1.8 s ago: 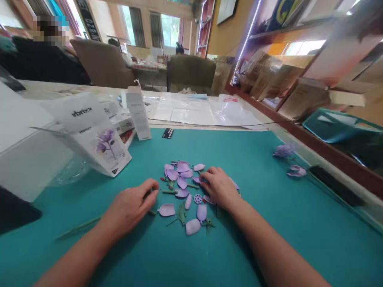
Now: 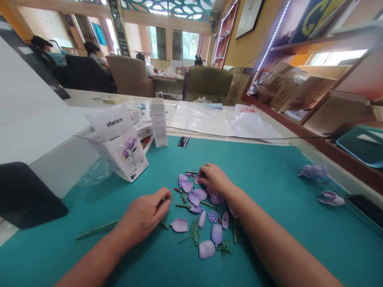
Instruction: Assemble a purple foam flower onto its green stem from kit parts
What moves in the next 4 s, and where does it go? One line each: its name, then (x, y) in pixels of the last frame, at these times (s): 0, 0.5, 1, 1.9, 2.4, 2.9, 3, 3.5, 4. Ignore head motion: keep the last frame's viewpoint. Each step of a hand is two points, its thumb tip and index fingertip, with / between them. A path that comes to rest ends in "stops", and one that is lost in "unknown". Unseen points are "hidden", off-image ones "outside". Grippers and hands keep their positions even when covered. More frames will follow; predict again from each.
long green stem: (108, 226) (109, 225) (111, 224) (115, 224) (114, 224) (112, 225) (112, 225) (114, 226) (107, 233)
heart-shaped purple petal: hidden (250, 201) (250, 205) (248, 183) stops
broad purple petal: hidden (247, 211) (259, 206) (270, 203) hidden hidden hidden hidden hidden
rounded purple petal: (198, 179) (210, 183) stops
right hand: (201, 179)/(201, 177) (236, 184)/(232, 182) (254, 200)/(257, 203) (263, 193)/(260, 192) (232, 206)/(232, 205) (235, 192)/(227, 184) (232, 192)/(224, 187) (224, 186)/(220, 184) (213, 187)/(211, 190)

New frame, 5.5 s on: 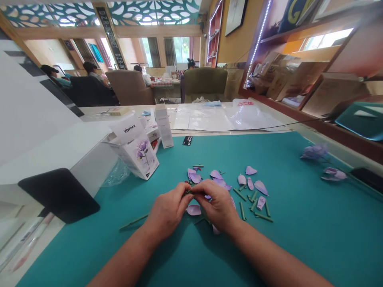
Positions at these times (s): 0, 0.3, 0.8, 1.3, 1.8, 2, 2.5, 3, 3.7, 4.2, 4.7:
green star-shaped sepal: (235, 224) (235, 224) (235, 224) (235, 224) (235, 224) (235, 224) (235, 224) (235, 224) (235, 225) (227, 216) hidden
large pale lilac petal: (216, 230) (216, 230) (216, 230) (216, 230) (216, 230) (216, 230) (216, 230) (216, 230) (216, 230) (214, 222) (213, 222)
left hand: (190, 195)/(192, 195) (190, 192)/(190, 195) (188, 190)/(187, 194) (188, 191)/(188, 194) (189, 192)/(188, 195) (187, 190)/(185, 194) (186, 188)/(184, 193) (184, 186)/(181, 190) (184, 186)/(182, 190) (186, 187)/(183, 191) (188, 190)/(185, 193)
right hand: (195, 193)/(190, 195) (196, 194)/(186, 192) (198, 194)/(188, 191) (200, 194)/(187, 191) (203, 189)/(193, 187) (221, 172)/(213, 170) (223, 178)/(216, 177) (234, 177)/(228, 177) (242, 228)/(236, 223) (239, 220)/(227, 217) (231, 214)/(224, 216)

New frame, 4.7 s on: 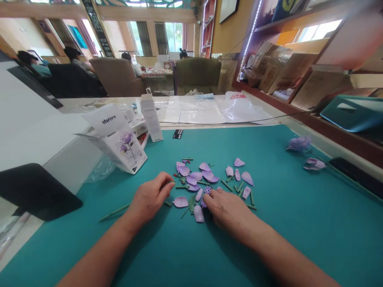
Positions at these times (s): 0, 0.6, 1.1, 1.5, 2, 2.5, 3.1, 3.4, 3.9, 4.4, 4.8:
long green stem: (121, 210) (120, 211) (132, 209) (149, 203) (148, 200) (148, 200) (148, 198) (148, 199) (148, 199) (150, 203) (149, 204)
green star-shaped sepal: hidden hidden (215, 190) (217, 173) (211, 184) (210, 186) (211, 189) (210, 189) (211, 191) (208, 186) (208, 188)
left hand: (173, 183)/(171, 187) (172, 184)/(171, 187) (184, 186)/(179, 189) (200, 178)/(197, 181) (199, 185)/(198, 187) (200, 187)/(200, 187) (202, 188)/(199, 190) (203, 188)/(198, 189) (202, 189)/(198, 192) (201, 189)/(200, 191) (200, 189)/(198, 195)
right hand: (216, 205)/(209, 207) (217, 201)/(210, 203) (209, 185)/(207, 182) (215, 167)/(212, 167) (213, 181)/(207, 179) (212, 183)/(206, 182) (212, 186)/(208, 184) (212, 187)/(208, 185) (212, 188)/(208, 186) (211, 183)/(209, 183) (211, 184)/(210, 185)

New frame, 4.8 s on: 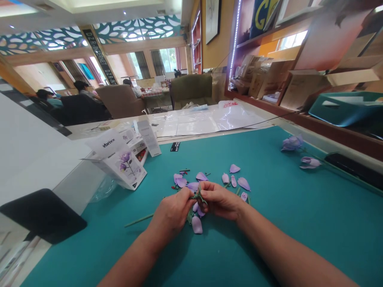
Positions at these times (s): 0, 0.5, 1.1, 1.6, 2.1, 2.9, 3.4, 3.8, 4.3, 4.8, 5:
long green stem: (145, 218) (144, 221) (144, 222) (137, 228) (133, 231) (127, 226) (130, 223) (130, 221) (136, 218) stops
green star-shaped sepal: (199, 197) (197, 192) (198, 192) (195, 189) (192, 189) (182, 188) (184, 192) (183, 194) (190, 197) stops
left hand: (193, 199)/(192, 206) (192, 195)/(192, 201) (190, 195)/(192, 204) (190, 192)/(192, 198) (189, 192)/(191, 199) (179, 192)/(181, 195) (180, 196)/(183, 199) (180, 195)/(183, 197) (185, 200)/(189, 199) (186, 201)/(188, 202) (187, 202)/(189, 204)
right hand: (200, 194)/(202, 195) (198, 189)/(200, 191) (200, 189)/(202, 192) (199, 181)/(198, 189) (197, 189)/(194, 189) (184, 220)/(186, 226) (191, 224)/(188, 227) (201, 196)/(197, 198) (197, 192)/(195, 198) (196, 194)/(195, 199) (195, 195)/(194, 201)

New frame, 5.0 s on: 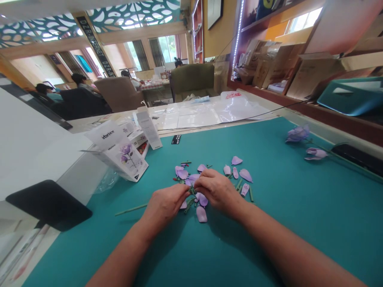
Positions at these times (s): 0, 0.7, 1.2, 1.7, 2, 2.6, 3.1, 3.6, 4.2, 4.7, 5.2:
long green stem: (139, 207) (136, 210) (138, 207) (135, 210) (132, 218) (135, 210) (126, 220) (139, 212) (135, 215) (130, 217) (129, 220)
green star-shaped sepal: (192, 190) (191, 190) (191, 191) (190, 190) (189, 191) (192, 193) (185, 186) (191, 192) (191, 194) (199, 183) (195, 186)
small green connector pin: (194, 188) (194, 188) (194, 188) (194, 188) (194, 188) (197, 185) (199, 184) hidden hidden hidden (193, 270)
left hand: (188, 193)/(190, 195) (189, 195)/(192, 193) (188, 193)/(192, 193) (188, 195)/(192, 193) (186, 196)/(190, 195) (186, 192)/(187, 194) (183, 190)/(184, 197) (188, 195)/(189, 200) (189, 195)/(187, 204) (185, 191)/(187, 198) (185, 192)/(190, 194)
right hand: (196, 186)/(195, 192) (196, 188)/(193, 192) (195, 187)/(194, 192) (197, 186)/(194, 191) (197, 186)/(195, 191) (200, 185)/(198, 190) (204, 182)/(201, 185) (191, 197)/(189, 192) (196, 197)/(189, 194) (199, 187)/(198, 182) (193, 192)/(193, 183)

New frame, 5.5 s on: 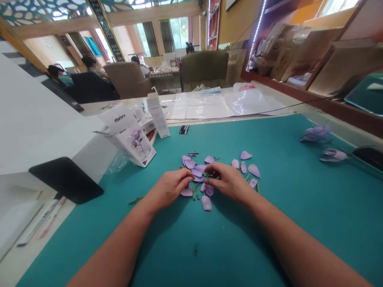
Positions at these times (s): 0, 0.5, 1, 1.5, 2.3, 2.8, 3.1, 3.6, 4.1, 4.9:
right hand: (206, 179)/(204, 173) (210, 181)/(205, 171) (204, 197)/(204, 201) (203, 211)/(198, 214) (199, 207)/(199, 208) (199, 190)/(201, 196) (200, 189)/(200, 194) (202, 187)/(199, 191) (216, 175)/(213, 176) (203, 175)/(206, 180)

